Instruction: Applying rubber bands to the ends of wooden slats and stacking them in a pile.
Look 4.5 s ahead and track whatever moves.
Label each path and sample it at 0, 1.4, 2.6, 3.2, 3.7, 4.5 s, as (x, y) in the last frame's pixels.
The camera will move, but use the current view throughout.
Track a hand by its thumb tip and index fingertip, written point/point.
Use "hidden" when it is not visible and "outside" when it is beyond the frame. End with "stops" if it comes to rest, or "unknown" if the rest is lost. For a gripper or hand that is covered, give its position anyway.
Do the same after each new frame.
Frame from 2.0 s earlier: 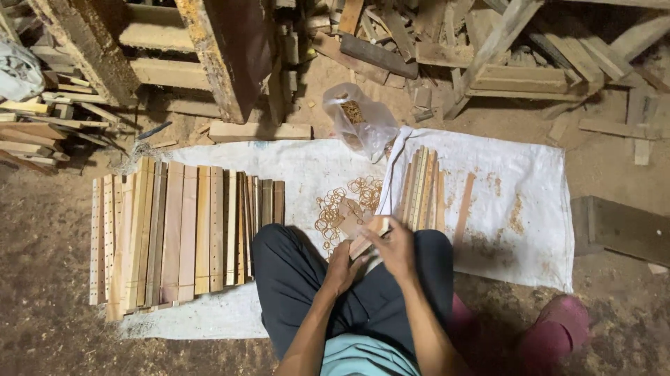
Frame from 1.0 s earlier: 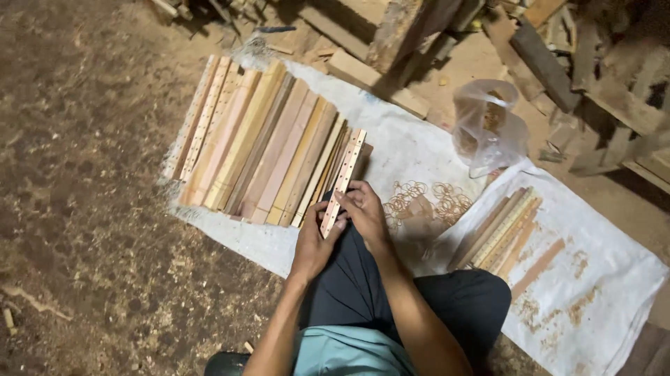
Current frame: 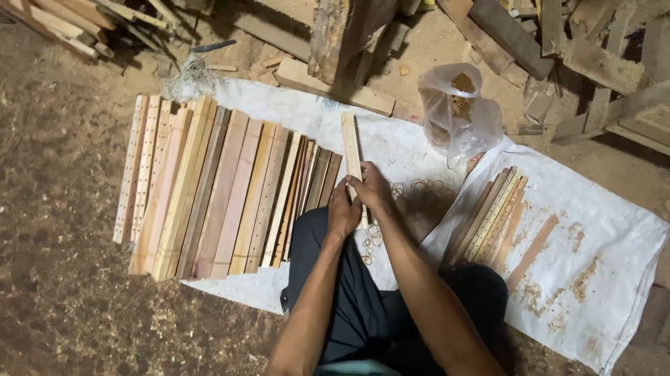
pale drilled wooden slat bundle: (354, 167) (355, 152) stops
tan drilled wooden slat bundle: hidden hidden (522, 199) (529, 201) (503, 210) (516, 202)
left hand: (360, 198)/(349, 178) (355, 191)/(345, 180) (491, 241)/(492, 233) (489, 238)/(484, 233) (471, 235)/(478, 245) (485, 236)/(475, 236)
right hand: (349, 177)/(360, 165) (353, 180)/(354, 176) (493, 227)/(494, 220) (496, 234)/(502, 224) (490, 230)/(497, 220) (518, 241)/(515, 228)

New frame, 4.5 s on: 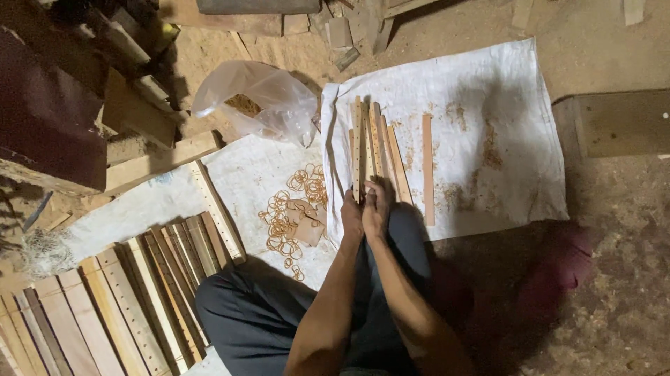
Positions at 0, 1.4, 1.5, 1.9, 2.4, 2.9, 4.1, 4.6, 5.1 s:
tan drilled wooden slat bundle: (359, 149) (273, 228) (259, 241) (233, 278) (282, 284) (265, 284) (284, 272) (270, 266) (255, 259)
left hand: (363, 195)/(358, 199) (291, 278)/(305, 267) (288, 286)/(285, 263) (272, 327)/(272, 298) (301, 324)/(296, 303) (289, 294)/(266, 263) (295, 275)/(287, 263) (283, 260)/(276, 257) (272, 261)/(254, 245)
right hand: (374, 188)/(366, 178) (295, 274)/(297, 246) (288, 286)/(286, 259) (274, 314)/(266, 299) (267, 298)/(288, 280) (264, 312)/(274, 299) (292, 225)/(296, 221) (291, 207)/(294, 206) (276, 226)/(279, 221)

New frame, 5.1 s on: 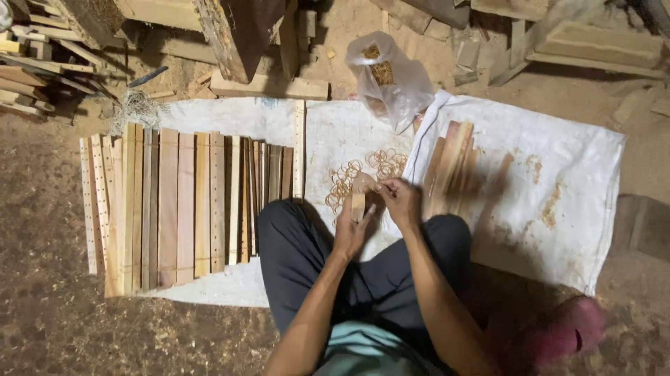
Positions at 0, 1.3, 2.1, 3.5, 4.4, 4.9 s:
tan drilled wooden slat bundle: (359, 204) (369, 218) (392, 243) (401, 228) (391, 215) (378, 214)
orange rubber band: (381, 187) (391, 243) (401, 250) hidden hidden hidden
left hand: (374, 210)/(362, 193) (381, 231)/(377, 208) (389, 248)/(390, 229) (387, 241)/(385, 209) (408, 213)/(398, 212) (395, 211)/(388, 211)
right hand: (379, 187)/(382, 184) (398, 254)/(408, 267) (382, 257)/(393, 230) (396, 234)/(410, 209) (388, 169)/(386, 165) (391, 163)/(392, 161)

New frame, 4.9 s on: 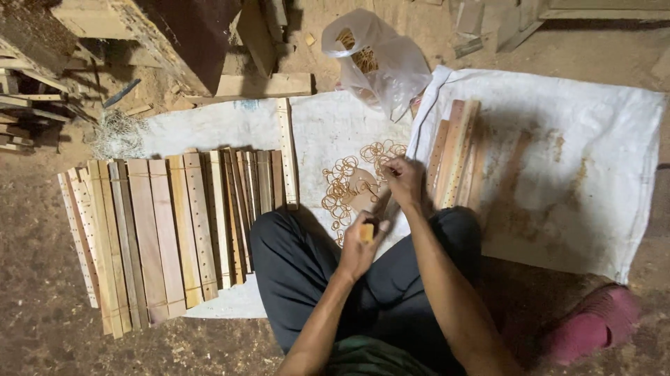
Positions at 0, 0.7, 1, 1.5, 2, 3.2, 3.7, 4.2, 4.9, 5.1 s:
tan drilled wooden slat bundle: (368, 229) (367, 222) (366, 222) (379, 234) (394, 244) (384, 240) (347, 230) (362, 225) (308, 138) (306, 141)
orange rubber band: (388, 171) (392, 271) (385, 271) (378, 284) hidden hidden hidden hidden hidden hidden
left hand: (387, 225)/(380, 224) (382, 257)/(377, 248) (382, 260)/(375, 249) (387, 273)/(381, 255) (403, 298)/(398, 265) (382, 281)/(385, 263) (325, 236)/(316, 225) (270, 239)/(270, 230) (300, 188)/(302, 192) (296, 182)/(297, 186)
right hand: (385, 165)/(386, 163) (409, 261)/(397, 260) (427, 263)/(412, 272) (379, 295)/(380, 268) (392, 296)/(382, 275) (372, 297)/(378, 275) (375, 299)/(374, 266) (405, 252)/(411, 219) (294, 174)/(304, 167) (291, 170)/(298, 163)

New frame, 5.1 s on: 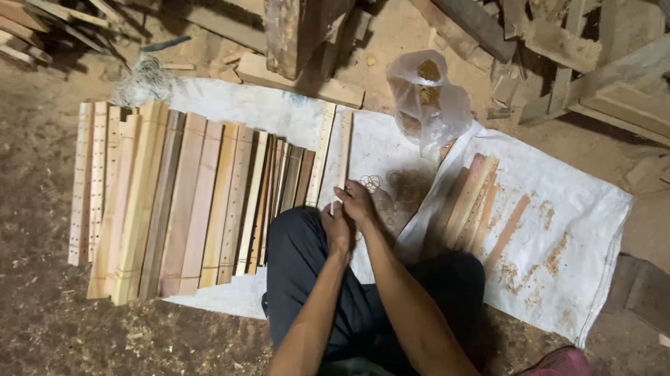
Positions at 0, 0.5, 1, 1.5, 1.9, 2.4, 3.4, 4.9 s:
yellowish drilled wooden slat bundle: hidden hidden hidden (498, 196) (504, 201) (496, 202) (477, 196) (433, 263)
left hand: (337, 200)/(332, 203) (337, 201)/(325, 201) (350, 206)/(341, 198) (431, 220)/(429, 217) (478, 240)/(471, 235) (472, 242)/(466, 234) (475, 237)/(468, 230) (401, 303)/(402, 281)
right hand: (336, 188)/(341, 182) (335, 182)/(341, 167) (354, 203)/(356, 194) (446, 223)/(448, 219) (497, 238)/(495, 244) (474, 238)/(487, 238) (453, 228)/(469, 224) (425, 289)/(437, 267)

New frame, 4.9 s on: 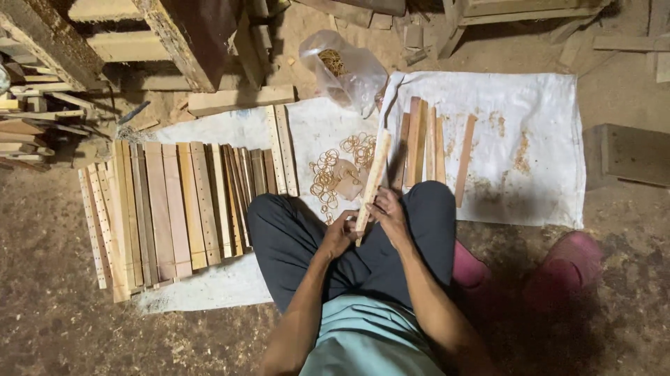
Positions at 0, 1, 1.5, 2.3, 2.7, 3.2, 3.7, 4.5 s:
yellowish drilled wooden slat bundle: (373, 186) (369, 194) (364, 199) (345, 211) (341, 200) (324, 193) (343, 195) (349, 197)
orange rubber band: hidden hidden hidden hidden hidden (347, 177) (358, 188) (348, 197)
left hand: (364, 232)/(359, 214) (359, 239)/(362, 225) (357, 208)/(348, 179) (359, 198)/(351, 204) (359, 196)/(351, 201) (342, 183)/(335, 178) (362, 193)/(359, 189) (367, 200)/(362, 189)
right hand: (367, 205)/(377, 188) (358, 206)/(363, 200) (356, 209)/(358, 202) (352, 188)/(349, 203) (354, 186)/(356, 181) (349, 176)/(348, 175) (367, 183)/(360, 188) (344, 209)/(341, 185)

